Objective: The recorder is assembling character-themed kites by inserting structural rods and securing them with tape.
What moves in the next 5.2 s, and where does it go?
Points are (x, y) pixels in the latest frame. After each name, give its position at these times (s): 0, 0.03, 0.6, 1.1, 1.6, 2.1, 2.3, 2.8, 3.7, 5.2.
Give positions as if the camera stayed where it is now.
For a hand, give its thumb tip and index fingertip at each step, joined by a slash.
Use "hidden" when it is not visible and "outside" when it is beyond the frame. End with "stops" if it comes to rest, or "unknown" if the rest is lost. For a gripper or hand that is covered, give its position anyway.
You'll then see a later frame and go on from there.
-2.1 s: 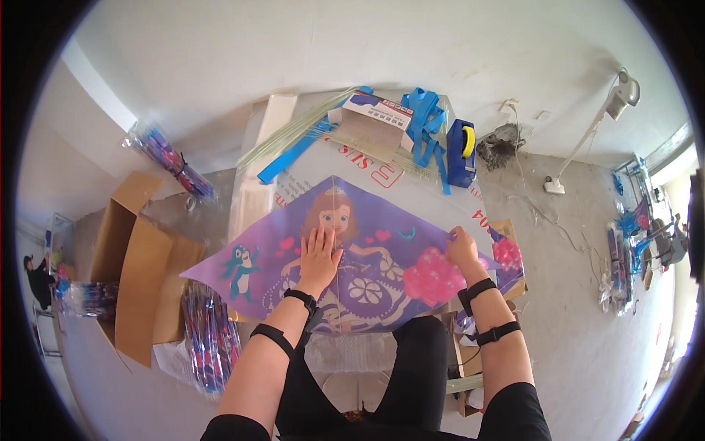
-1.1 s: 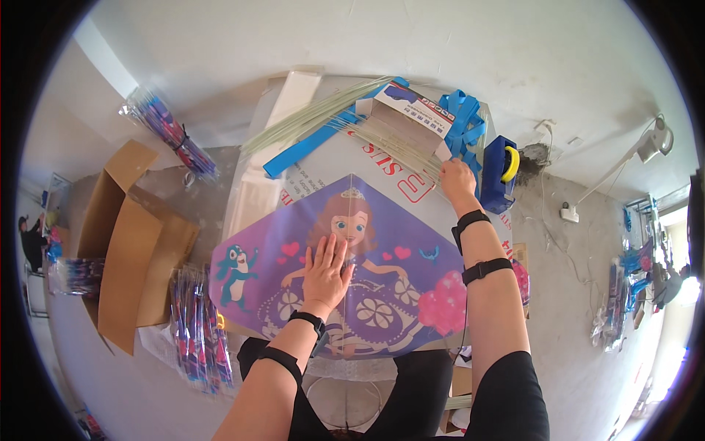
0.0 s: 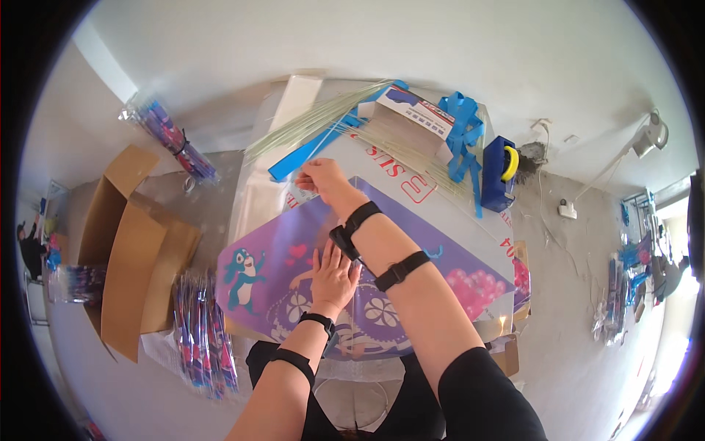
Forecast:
thin pale rod: (319, 144) (320, 145) (314, 163) stops
thin rod with white clip: hidden hidden hidden hidden hidden hidden hidden hidden (420, 262) (451, 250)
thin rod with white clip: hidden hidden hidden hidden hidden hidden hidden hidden (427, 265) (447, 276)
right hand: (306, 166)/(305, 169) (303, 165)/(303, 168) (429, 165)/(430, 160) (434, 160)/(435, 159) (434, 158)/(433, 157) (440, 177)/(443, 177) (441, 172)/(443, 172) (482, 239)/(484, 240) (462, 288)/(462, 284) (487, 277)/(488, 276)

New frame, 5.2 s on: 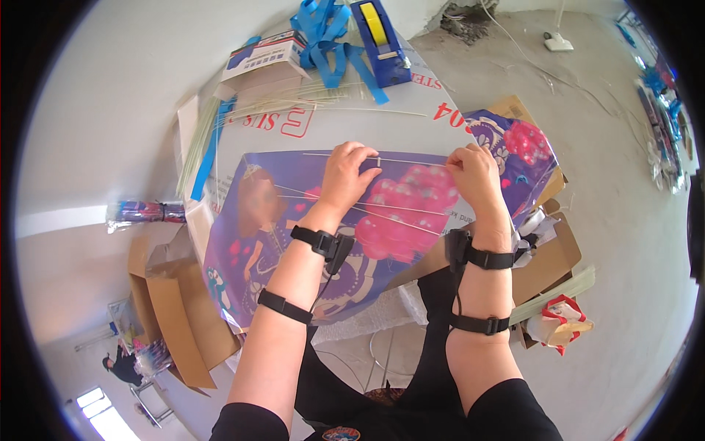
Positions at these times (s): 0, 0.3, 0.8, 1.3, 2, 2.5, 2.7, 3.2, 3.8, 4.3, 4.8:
left hand: (378, 170)/(375, 156) (380, 169)/(376, 159) (378, 166)/(373, 158) (376, 171)/(370, 162) (377, 170)/(373, 160) (376, 172)/(373, 161) (378, 170)/(375, 159) (379, 168)/(376, 159) (362, 179)/(352, 152) stops
right hand: (453, 168)/(453, 165) (453, 167)/(454, 166) (450, 164)/(452, 163) (447, 171)/(447, 166) (446, 174)/(447, 172) (444, 170)/(446, 166) (446, 172)/(447, 173) (449, 166)/(450, 163) (446, 170)/(450, 165) (446, 171)/(452, 165) (495, 146)/(496, 143)

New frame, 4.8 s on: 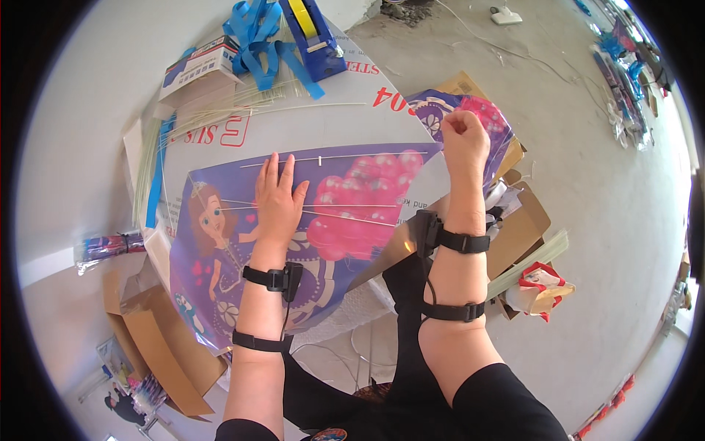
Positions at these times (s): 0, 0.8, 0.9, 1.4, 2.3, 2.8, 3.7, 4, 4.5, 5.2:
thin rod with white clip: (311, 205) (311, 205) (311, 205) (311, 205) (268, 222) (247, 278) stops
long strip of clear tape: hidden hidden hidden hidden hidden (351, 159) (380, 132) (370, 152) (366, 163) (335, 223)
left hand: (305, 183)/(291, 157) (304, 184)/(290, 157) (304, 184)/(290, 157) (299, 183)/(287, 159) (261, 226)/(257, 227) (354, 176)/(355, 178) (374, 157)/(378, 160) (371, 160)/(372, 160) (365, 154)/(366, 154) (275, 178)/(273, 179)
right hand: (441, 124)/(443, 122) (432, 137)/(439, 133) (432, 137)/(438, 133) (432, 134)/(436, 130) (425, 117)/(429, 116) (431, 106)/(430, 101) (336, 40)/(343, 45) (361, 103)/(361, 111) (418, 246)/(414, 253) (419, 253)/(415, 260)

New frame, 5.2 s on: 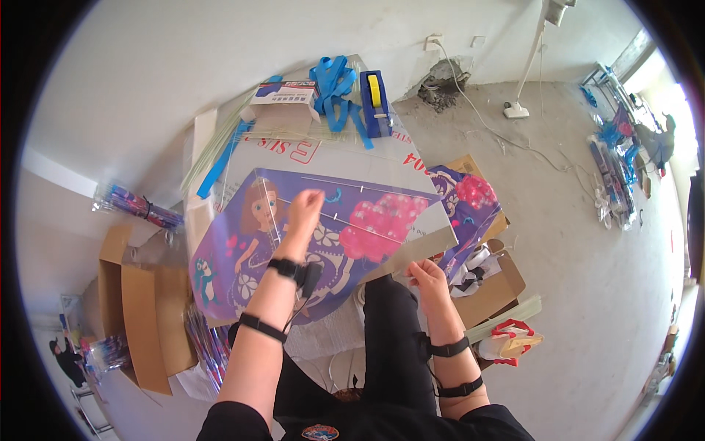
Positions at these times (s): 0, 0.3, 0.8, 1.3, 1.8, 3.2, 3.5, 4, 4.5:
long strip of clear tape: (361, 234) (397, 197) (369, 191) (362, 187) (362, 185) (364, 193) stops
left hand: (325, 194)/(322, 195) (385, 127)/(381, 136) (297, 139)/(293, 136) (280, 173)/(278, 171) (280, 172)/(279, 172) (288, 179)/(284, 180) stops
right hand: (416, 262)/(412, 269) (406, 270)/(403, 277) (435, 235)/(436, 235) (434, 201)/(436, 199) (437, 199)/(437, 195) (435, 205)/(439, 205) stops

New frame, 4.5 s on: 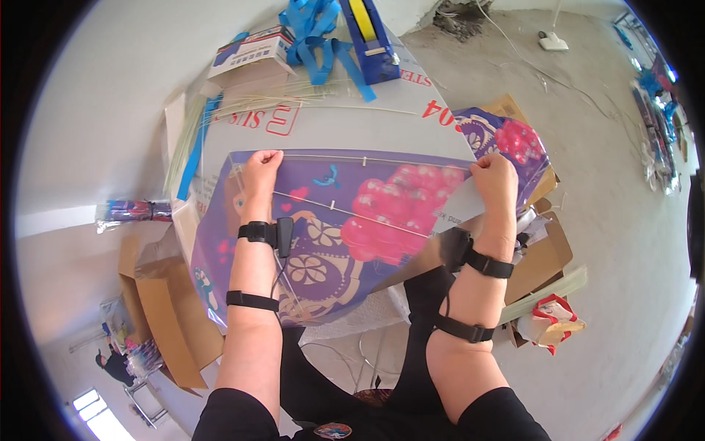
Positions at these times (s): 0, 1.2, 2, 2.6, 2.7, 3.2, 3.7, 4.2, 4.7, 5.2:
left hand: (279, 153)/(275, 154) (277, 153)/(266, 155) (327, 245)/(306, 223) (333, 241)/(311, 219) (334, 241)/(312, 219) (331, 242)/(310, 219) (331, 242)/(310, 219) (333, 243)/(312, 221) stops
right hand: (473, 167)/(478, 168) (470, 168)/(483, 165) (474, 140)/(477, 137) (394, 163)/(381, 152) (393, 164)/(380, 153) (459, 174)/(443, 162) (466, 166)/(452, 152) (383, 166)/(367, 153) (308, 170)/(294, 154) (410, 45)/(418, 42)

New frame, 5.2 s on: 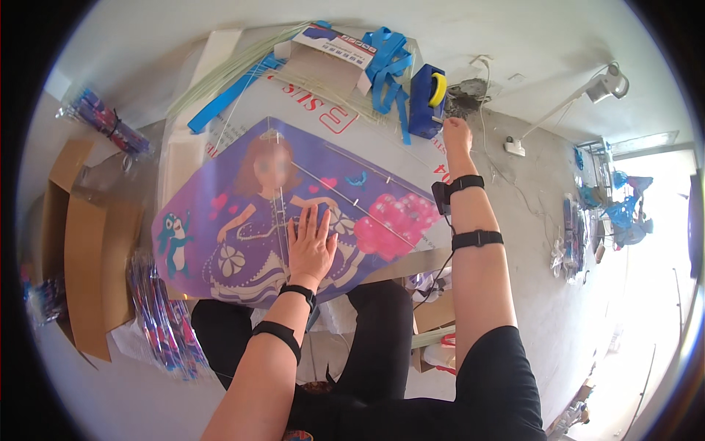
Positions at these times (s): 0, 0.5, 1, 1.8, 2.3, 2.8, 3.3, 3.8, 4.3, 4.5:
short piece of clear tape: hidden (438, 116) (427, 142) (396, 180) (395, 179) (394, 179) (392, 180) (397, 178) hidden hidden
right hand: (445, 121)/(448, 120) (442, 108)/(441, 112) (423, 148)/(423, 150) (395, 183)/(402, 176) (393, 183)/(403, 181) (394, 180)/(407, 178) (389, 187)/(405, 186) (397, 173)/(405, 189) (435, 114)/(436, 117) (436, 111)/(436, 114)

